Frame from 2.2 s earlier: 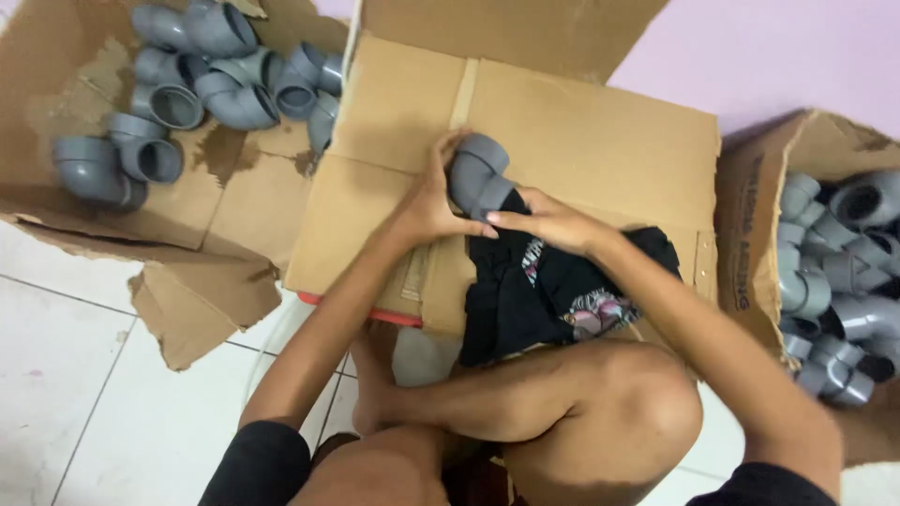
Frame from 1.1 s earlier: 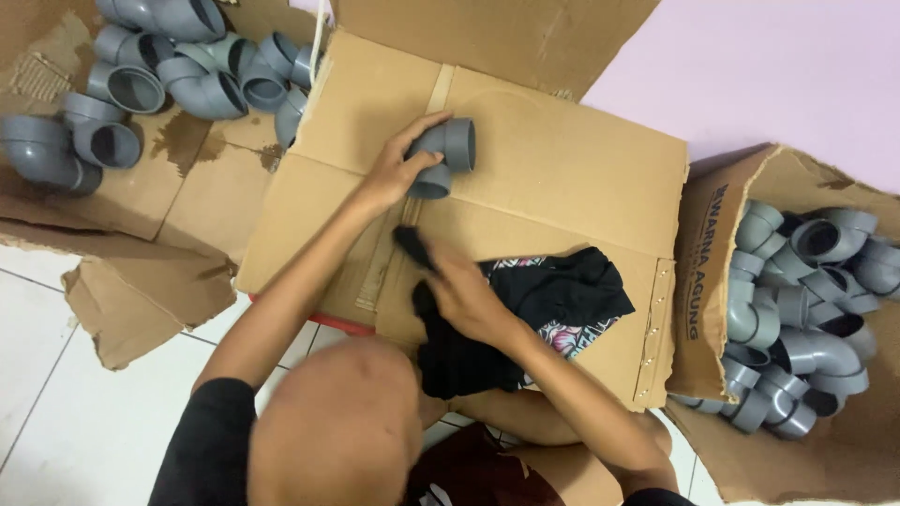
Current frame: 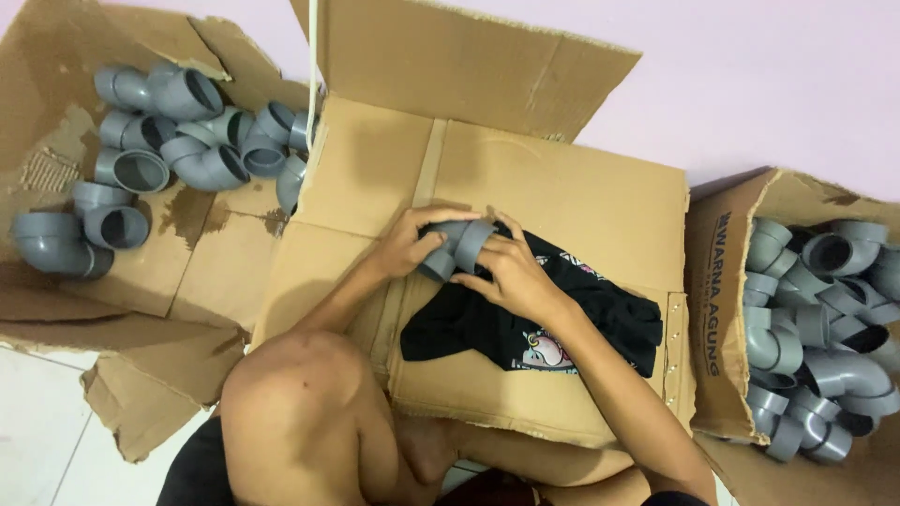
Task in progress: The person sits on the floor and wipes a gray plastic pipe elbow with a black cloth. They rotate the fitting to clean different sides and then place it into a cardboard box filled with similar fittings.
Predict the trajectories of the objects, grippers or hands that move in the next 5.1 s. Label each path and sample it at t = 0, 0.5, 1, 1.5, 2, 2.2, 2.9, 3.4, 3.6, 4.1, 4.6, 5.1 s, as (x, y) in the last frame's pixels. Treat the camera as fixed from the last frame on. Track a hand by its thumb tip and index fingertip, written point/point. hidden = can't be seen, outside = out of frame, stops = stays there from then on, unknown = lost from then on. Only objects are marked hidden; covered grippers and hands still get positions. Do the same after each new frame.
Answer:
gray plastic pipe elbow: (454, 246) (467, 221) (458, 230) (455, 224) (451, 224) (458, 233) stops
left hand: (446, 231)/(478, 210) (474, 270)/(459, 188) (468, 248)/(457, 196) (462, 236)/(448, 185) (462, 247)/(451, 193) (470, 260)/(462, 200) (464, 250)/(459, 199) (464, 250)/(452, 195) (463, 261)/(453, 187) (457, 267)/(452, 191) (460, 261)/(455, 193) (457, 259)/(453, 199)
right hand: (447, 278)/(461, 267) (474, 245)/(487, 253) (459, 265)/(475, 266) (461, 271)/(473, 263) (458, 298)/(465, 272) (445, 298)/(451, 245) (457, 276)/(476, 281) (447, 277)/(466, 267) (450, 278)/(463, 262) (454, 278)/(461, 256) (455, 277)/(460, 254) (460, 272)/(472, 272)

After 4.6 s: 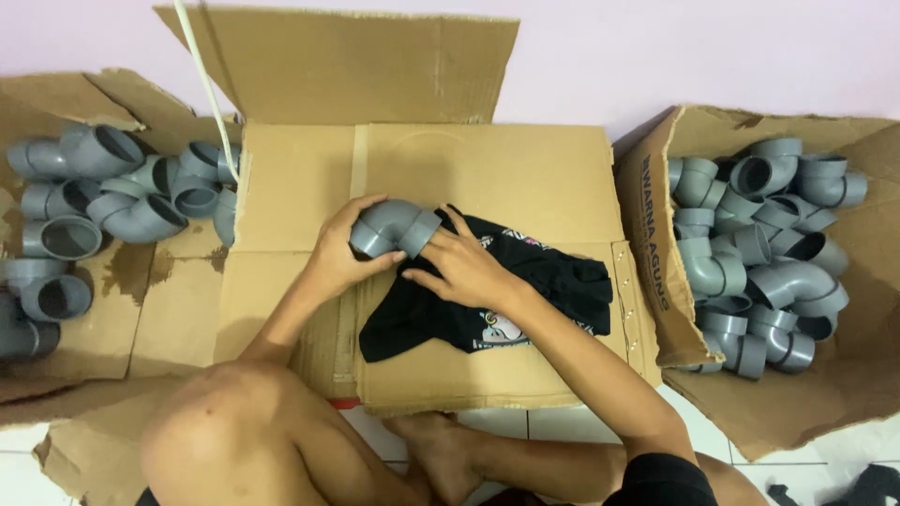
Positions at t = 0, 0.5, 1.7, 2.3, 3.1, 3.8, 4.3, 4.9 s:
right hand: (403, 274)/(405, 251) (406, 268)/(419, 265) (407, 269)/(412, 263) (408, 270)/(410, 254) (405, 275)/(411, 254) (409, 270)/(414, 250) (406, 271)/(411, 256) (406, 271)/(402, 258)

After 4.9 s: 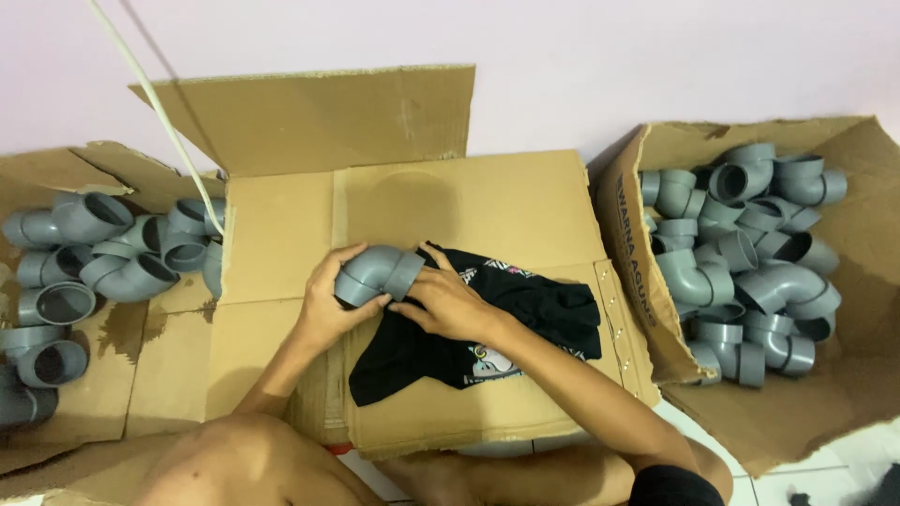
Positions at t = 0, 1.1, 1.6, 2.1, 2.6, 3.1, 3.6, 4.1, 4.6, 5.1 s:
gray plastic pipe elbow: (377, 274) (376, 271) (378, 263) (380, 274) (380, 278) (375, 272) (366, 271) (358, 273) (376, 281) (373, 275)
black printed cloth: (475, 329) (472, 331) (475, 330) (474, 332) (474, 333) (463, 338) (460, 351) stops
left hand: (390, 299)/(366, 243) (387, 296)/(364, 244) (391, 303)/(362, 236) (396, 312)/(372, 242) (397, 314)/(372, 245) (390, 303)/(363, 239) (375, 295)/(348, 239) (359, 285)/(346, 241) (384, 301)/(365, 255) (386, 305)/(359, 247)
right hand: (391, 310)/(386, 296) (388, 305)/(393, 297) (405, 286)/(392, 281) (397, 300)/(391, 290) (397, 304)/(388, 293) (391, 285)/(384, 267) (385, 302)/(386, 287) (389, 321)/(382, 291) (377, 315)/(379, 294) (384, 298)/(388, 290)

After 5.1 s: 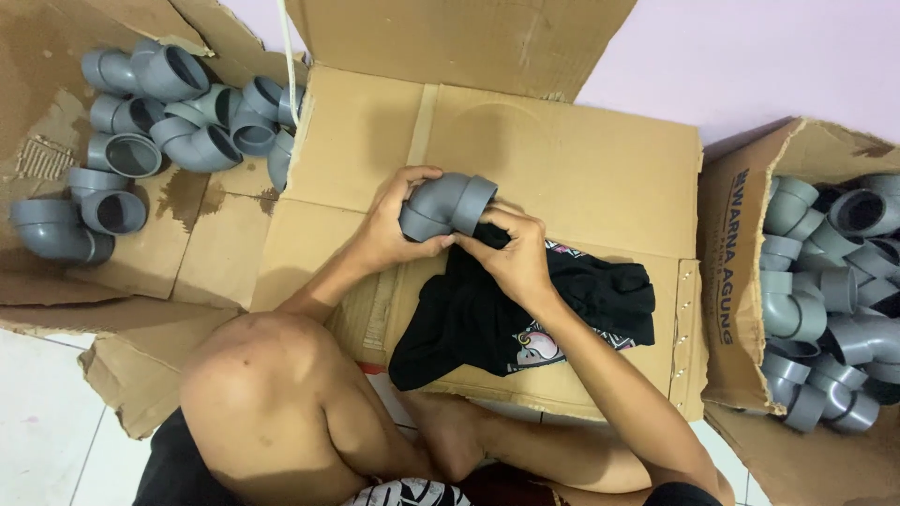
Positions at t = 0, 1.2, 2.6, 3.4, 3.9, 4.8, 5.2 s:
left hand: (451, 240)/(439, 172) (458, 241)/(452, 182) (453, 240)/(449, 181) (439, 208)/(438, 165) (429, 201)/(431, 159) (447, 214)/(440, 162) (450, 222)/(438, 163)
right hand: (452, 232)/(458, 226) (478, 223)/(471, 193) (475, 229)/(460, 214) (449, 250)/(465, 225) (486, 212)/(467, 181) (448, 239)/(453, 205) (507, 204)/(479, 188)

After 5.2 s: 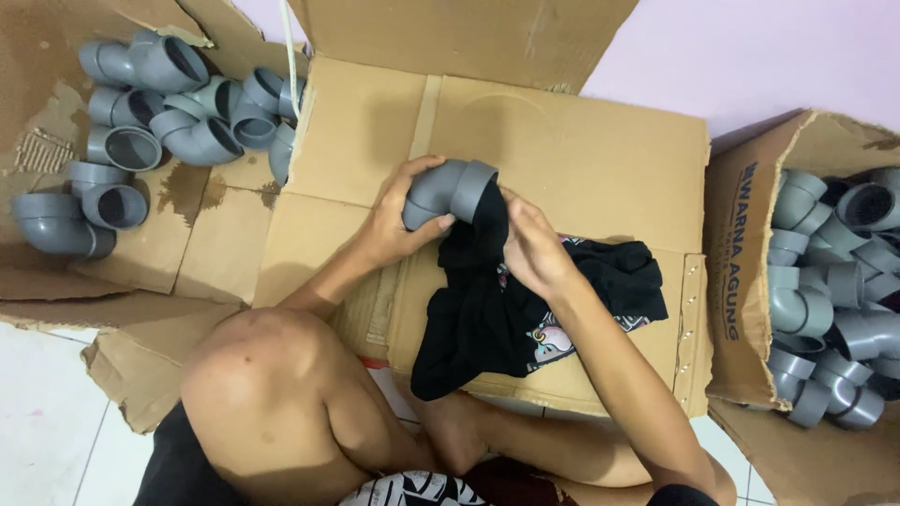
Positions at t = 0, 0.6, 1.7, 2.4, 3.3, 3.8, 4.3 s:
gray plastic pipe elbow: (449, 191) (455, 208) (458, 212) (443, 199) (422, 195) (417, 209) (420, 202)
black printed cloth: (525, 299) (524, 305) (523, 309) (524, 309) (512, 326) (493, 343) (499, 355)
left hand: (451, 219)/(440, 158) (458, 232)/(458, 175) (461, 239)/(462, 182) (422, 189)/(443, 165) (426, 181)/(412, 154) (413, 186)/(423, 158) (432, 193)/(390, 194)
right hand: (509, 200)/(481, 184) (474, 221)/(469, 195) (488, 211)/(476, 202) (446, 229)/(457, 221) (421, 280)/(421, 252) (399, 289)/(415, 263) (425, 253)/(437, 210)

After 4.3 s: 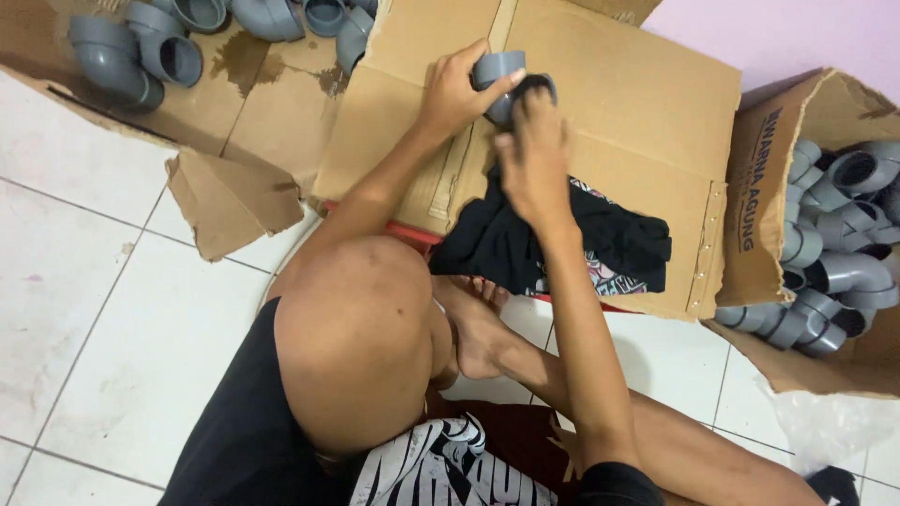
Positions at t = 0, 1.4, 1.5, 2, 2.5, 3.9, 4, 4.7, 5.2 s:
gray plastic pipe elbow: (506, 84) (495, 101) (498, 102) (541, 91) (549, 92) (553, 66) (549, 64) (543, 78) (533, 61)
black printed cloth: (551, 242) (563, 233) (565, 228) (581, 212) (579, 206) (569, 216) (572, 211) stops
left hand: (522, 74)/(477, 75) (503, 138)/(492, 75) (501, 143)/(495, 73) (544, 124)/(533, 71) (546, 127)/(553, 67) (535, 118)/(544, 50) (535, 118)/(538, 49) (533, 133)/(545, 40) (538, 119)/(521, 32)
right hand: (500, 137)/(516, 99) (496, 136)/(502, 97) (504, 134)/(507, 96) (558, 107)/(572, 77) (576, 87)/(587, 65) (538, 125)/(558, 86) (533, 131)/(563, 76) (586, 98)/(578, 80) (538, 137)/(547, 100)

